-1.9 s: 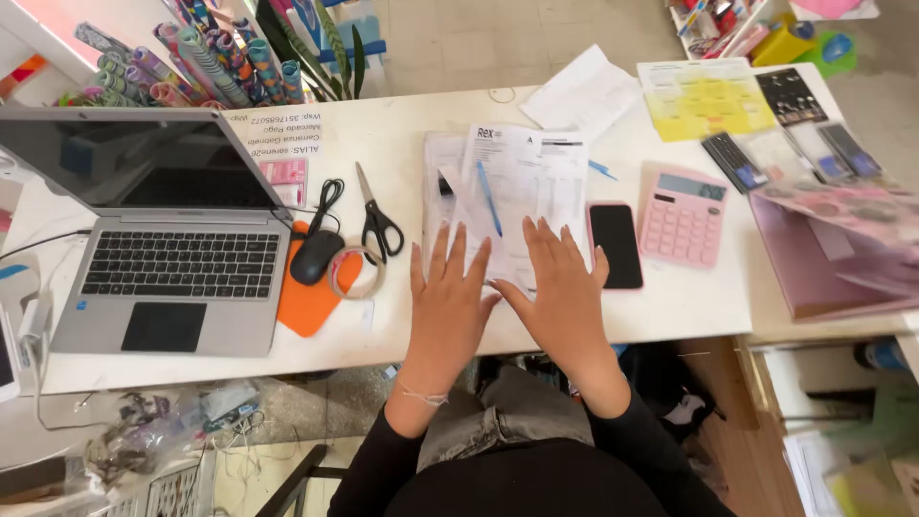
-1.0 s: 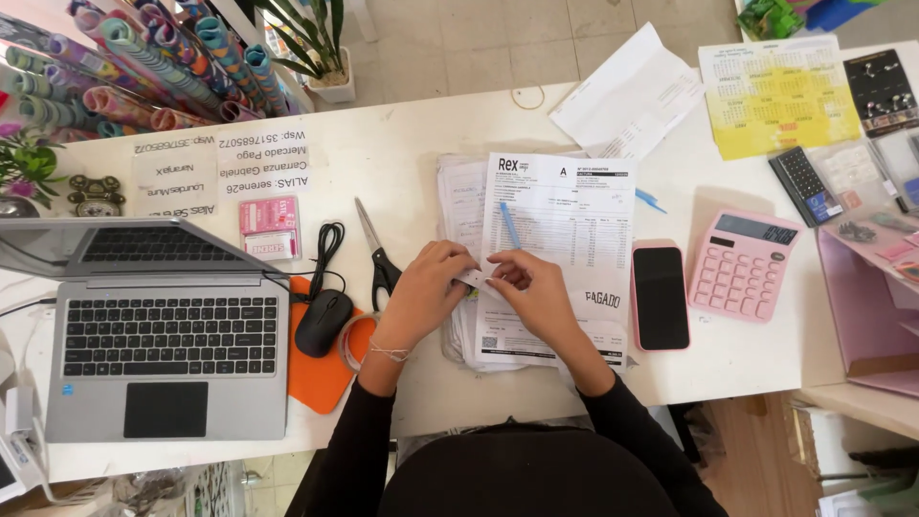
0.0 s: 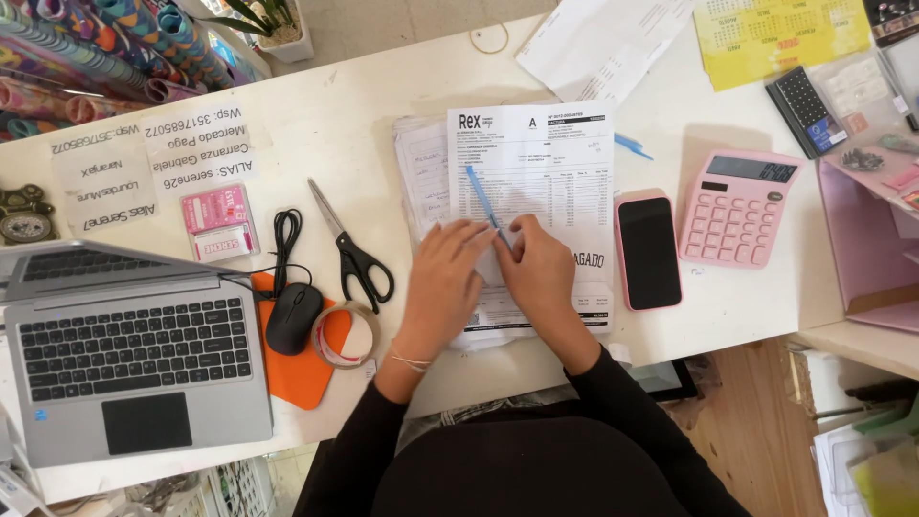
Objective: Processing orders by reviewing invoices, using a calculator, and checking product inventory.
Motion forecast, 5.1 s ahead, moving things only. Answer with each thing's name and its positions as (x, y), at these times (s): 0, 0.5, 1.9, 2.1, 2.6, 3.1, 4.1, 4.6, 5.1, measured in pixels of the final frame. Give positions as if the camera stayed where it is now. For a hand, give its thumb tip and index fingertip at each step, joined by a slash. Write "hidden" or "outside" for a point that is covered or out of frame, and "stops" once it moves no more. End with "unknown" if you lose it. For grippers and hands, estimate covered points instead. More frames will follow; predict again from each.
blue ballpoint pen: (487, 205) (571, 253) (523, 252) (526, 251) (522, 250) (543, 246) (572, 242) (585, 238) (594, 236)
roll of white price labels: (439, 268) (421, 259) (403, 285) (403, 285) (404, 286) stops
left hand: (465, 267)/(496, 233) (510, 273)/(505, 231) (494, 266)/(468, 235) (493, 264)/(467, 232) (493, 266)/(474, 231) (500, 261)/(494, 225) stops
right hand: (493, 237)/(514, 234) (551, 228)/(549, 221) (491, 231)/(492, 230) (494, 228)/(494, 229) (489, 225)/(489, 231) (512, 220)/(511, 224) (547, 211)/(542, 216) (559, 205)/(555, 210) (574, 205)/(569, 207)

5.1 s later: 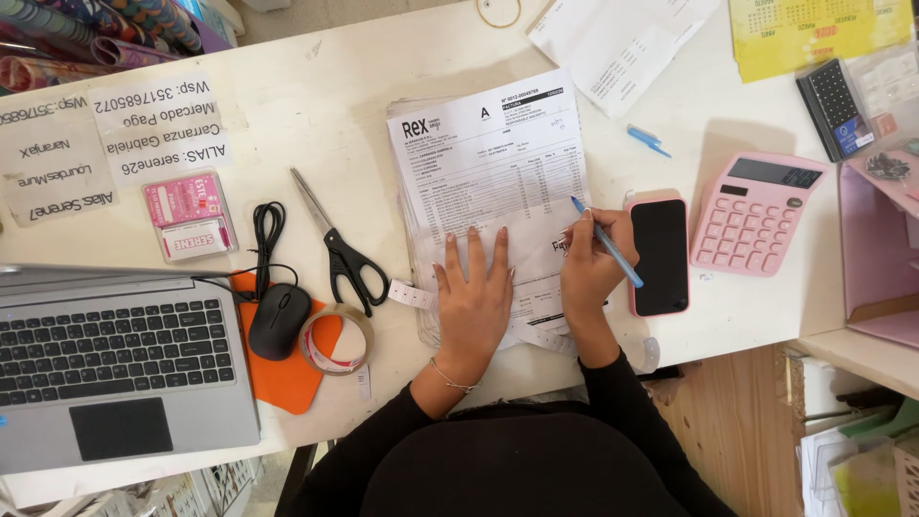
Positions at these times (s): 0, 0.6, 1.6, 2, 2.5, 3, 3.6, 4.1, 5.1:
blue ballpoint pen: (606, 241) (606, 237) (618, 198) stops
left hand: (508, 267)/(505, 230) (509, 268)/(506, 231) (666, 303)/(694, 265) (707, 289)/(753, 235) (730, 277)/(765, 222) (739, 282)/(753, 258) (761, 276)/(782, 235) (726, 302)/(765, 257) outside
right hand: (590, 211)/(584, 214) (589, 212)/(587, 202) (733, 267)/(759, 245) (777, 238)/(832, 211) (795, 273)/(785, 256) (789, 301)/(785, 278) (763, 286)/(789, 243) (786, 311)/(787, 286) outside

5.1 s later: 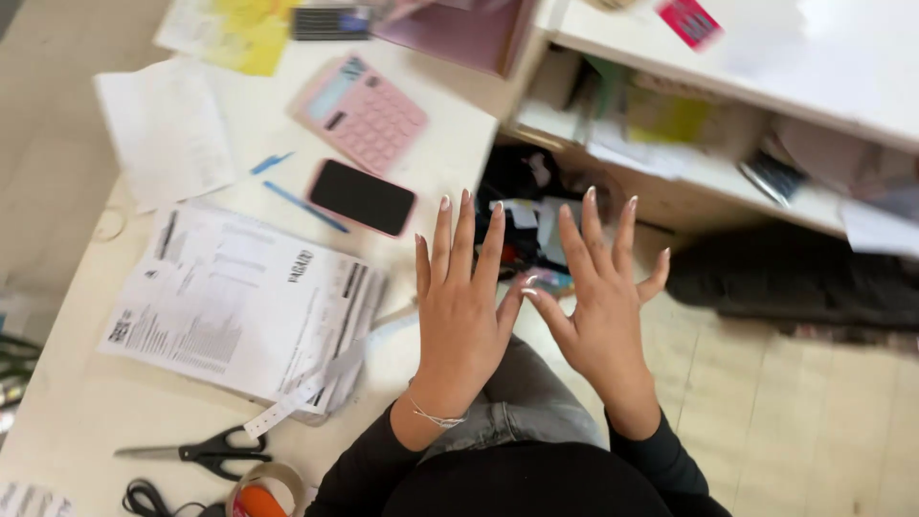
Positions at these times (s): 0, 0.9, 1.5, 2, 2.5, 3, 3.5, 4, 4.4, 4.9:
left hand: (523, 283)/(500, 207) outside outside outside outside outside unknown
right hand: (518, 290)/(561, 209) outside outside outside outside outside unknown

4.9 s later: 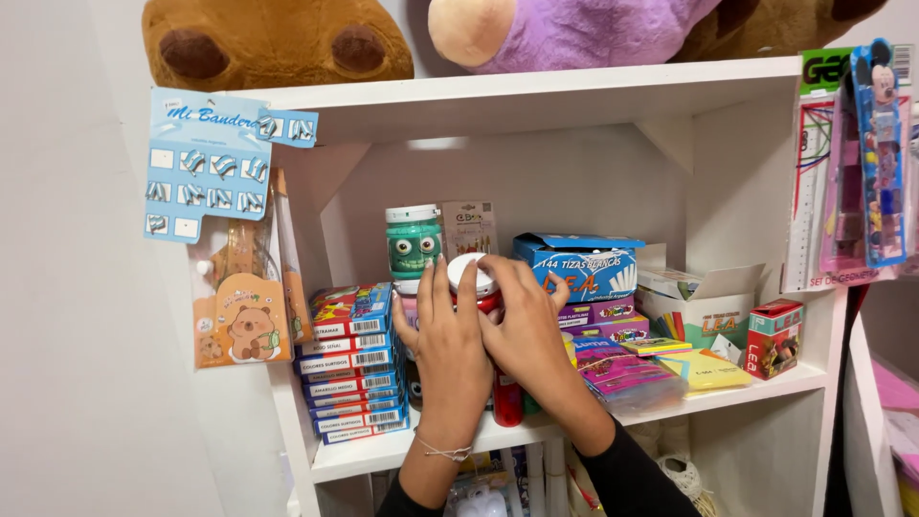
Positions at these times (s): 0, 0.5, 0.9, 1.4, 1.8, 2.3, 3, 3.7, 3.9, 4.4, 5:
red paint jar with white lid: (475, 287) (496, 296) (500, 313) (494, 285) (484, 295) (481, 308) (485, 313) (485, 313) (485, 313) hidden hidden
left hand: (497, 314)/(473, 267) (493, 332)/(460, 268) (495, 339)/(467, 286) (484, 332)/(473, 275) (468, 341)/(455, 278) (453, 349)/(469, 297) (457, 376)/(461, 321) outside/(449, 458) outside unknown
right hand: (479, 312)/(478, 263) (485, 326)/(535, 280) (485, 334)/(554, 316) (484, 312)/(499, 271) (473, 310)/(487, 272) (474, 307)/(488, 277) (480, 329)/(450, 308) (443, 471)/(453, 482) outside/(391, 516) unknown

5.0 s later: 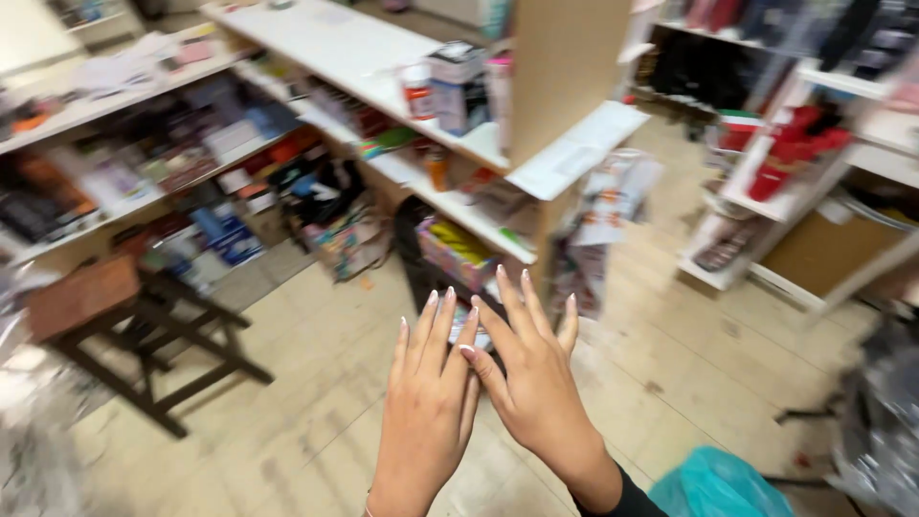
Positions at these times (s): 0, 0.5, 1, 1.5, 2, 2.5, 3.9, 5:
roll of white price labels: hidden hidden hidden hidden (71, 81) (71, 81) (113, 77) (121, 89)
left hand: (478, 364)/(476, 311) (307, 228)/(295, 194) (205, 137)/(195, 112) (117, 89)/(103, 68) (109, 73)/(92, 50) (104, 58)/(91, 37) (94, 47)/(94, 51) (108, 57)/(114, 53)
right hand: (467, 350)/(468, 304) (301, 231)/(303, 211) (213, 145)/(208, 131) (111, 86)/(115, 81) (92, 63)/(99, 57) (87, 42)/(95, 41) (118, 56)/(119, 62) (146, 56)/(149, 56)

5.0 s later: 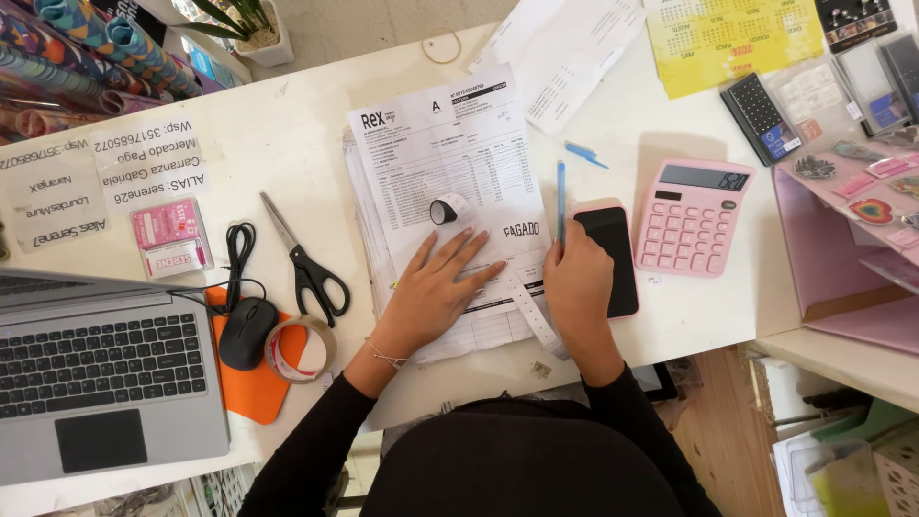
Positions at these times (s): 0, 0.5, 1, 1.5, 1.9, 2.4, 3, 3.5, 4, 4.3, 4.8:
blue ballpoint pen: (560, 207) (539, 270) (528, 264) (519, 268) stops
left hand: (483, 288)/(501, 265) (470, 295)/(483, 268) (460, 301)/(469, 272) (459, 298)/(464, 268) stops
right hand: (562, 242)/(566, 230) (499, 245)/(499, 241) (478, 248)/(480, 247) (472, 256)/(473, 255) (466, 252)/(466, 255) (464, 251)/(464, 257) (468, 249)/(468, 257) stops

